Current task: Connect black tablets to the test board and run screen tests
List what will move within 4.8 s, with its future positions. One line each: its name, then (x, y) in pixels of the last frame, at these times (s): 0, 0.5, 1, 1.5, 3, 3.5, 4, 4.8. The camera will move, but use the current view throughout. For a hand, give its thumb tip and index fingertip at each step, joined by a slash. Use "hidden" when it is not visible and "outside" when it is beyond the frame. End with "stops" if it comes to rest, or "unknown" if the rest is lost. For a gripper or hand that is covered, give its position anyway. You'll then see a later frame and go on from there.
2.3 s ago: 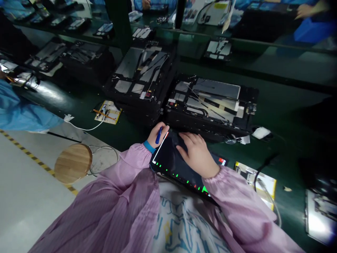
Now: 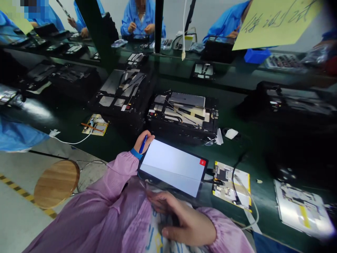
black tablet: (173, 169) (173, 167) (174, 168) (173, 165) (168, 161) (168, 160) (168, 160) (168, 170)
black tablet: (296, 99) (296, 99) (296, 99) (296, 99) (244, 88) (235, 87) (239, 77) (179, 96)
right hand: (162, 239)/(151, 201) (168, 222)/(160, 194) (164, 228)/(154, 196) (179, 205)/(171, 193) (274, 93)/(268, 98) (267, 89)/(261, 92) (271, 81)/(271, 80) (219, 102)/(215, 102)

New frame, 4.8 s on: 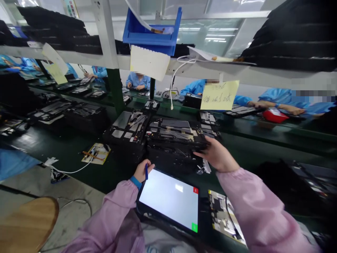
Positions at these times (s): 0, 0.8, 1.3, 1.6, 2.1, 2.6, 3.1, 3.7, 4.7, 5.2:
black tablet: (170, 199) (172, 196) (174, 195) (175, 195) (175, 196) (174, 198) (174, 196) (175, 197) (175, 195) (176, 195)
clear protective film: hidden hidden (177, 211) (183, 197) (218, 206) (212, 210) hidden hidden hidden hidden
left hand: (154, 164)/(150, 167) (159, 172)/(153, 168) (159, 167)/(155, 165) (160, 165)/(156, 166) (161, 165)/(156, 166) (159, 165)/(155, 167) (157, 164)/(155, 167) stops
right hand: (203, 138)/(200, 137) (165, 179)/(160, 174) (152, 212)/(153, 216) (192, 191)/(191, 193) (231, 178)/(237, 181) (224, 184)/(228, 187) (165, 206)/(161, 192) (196, 224)/(195, 201) (186, 225)/(180, 212) (231, 199)/(231, 198)

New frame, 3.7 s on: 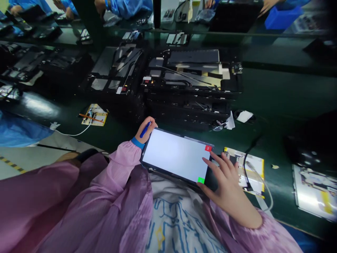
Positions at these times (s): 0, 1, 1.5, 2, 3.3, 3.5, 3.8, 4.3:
right hand: (199, 179)/(202, 160) (188, 179)/(183, 169) (249, 156)/(249, 155) (250, 156)/(250, 159) (247, 158)/(249, 159) (248, 158)/(248, 159) (247, 157)/(247, 159) (201, 177)/(214, 157)

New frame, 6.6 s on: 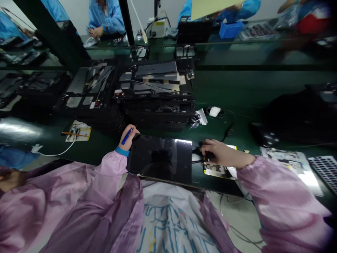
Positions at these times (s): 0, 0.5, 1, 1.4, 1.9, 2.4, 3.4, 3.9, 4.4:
blue pen: hidden (127, 135) (128, 135) (128, 136) (125, 145) (106, 175) (149, 162) (165, 167) (164, 161)
right hand: (207, 159)/(205, 158) (214, 160)/(212, 161) (213, 158)/(209, 159) (214, 160)/(209, 160) (210, 161)/(212, 154) (205, 170)/(197, 159) (185, 159)/(182, 163) (193, 127)/(193, 127) (183, 164)/(179, 165)

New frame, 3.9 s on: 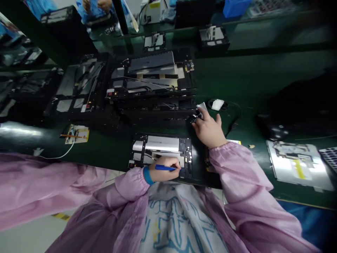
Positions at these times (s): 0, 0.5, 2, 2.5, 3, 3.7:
black tablet: (161, 155) (161, 155) hidden (195, 70) hidden hidden
black tablet: (152, 76) (152, 76) (152, 76) (152, 76) (143, 82) (174, 165)
blue pen: (165, 168) (164, 162) (147, 155) (149, 157) (148, 161) (116, 163)
left hand: (178, 171)/(178, 173) (175, 162)/(170, 162) (155, 151)/(160, 156) (159, 154)/(163, 159) (157, 159)/(161, 162) (126, 150)/(130, 150)
right hand: (193, 124)/(193, 124) (183, 165)/(179, 165) unknown

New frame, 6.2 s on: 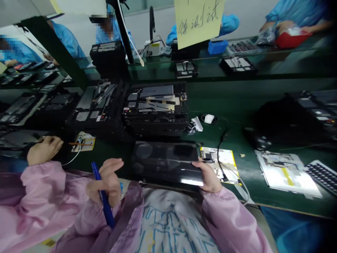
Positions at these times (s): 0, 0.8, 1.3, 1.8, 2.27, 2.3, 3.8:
blue pen: (103, 195) (205, 153) (205, 151) (205, 154) (206, 155) (206, 155) (203, 150)
left hand: (114, 191)/(121, 172) (205, 151)/(207, 151) (212, 150)/(207, 149) (205, 151)/(207, 153) (205, 151)/(207, 152) (204, 151)/(207, 152) (214, 148)/(206, 147)
right hand: (192, 162)/(189, 158) (220, 160)/(217, 158) (206, 170)/(209, 162) (207, 170)/(211, 162) (209, 170)/(211, 162) (209, 170)/(211, 162) (210, 164)/(206, 159)

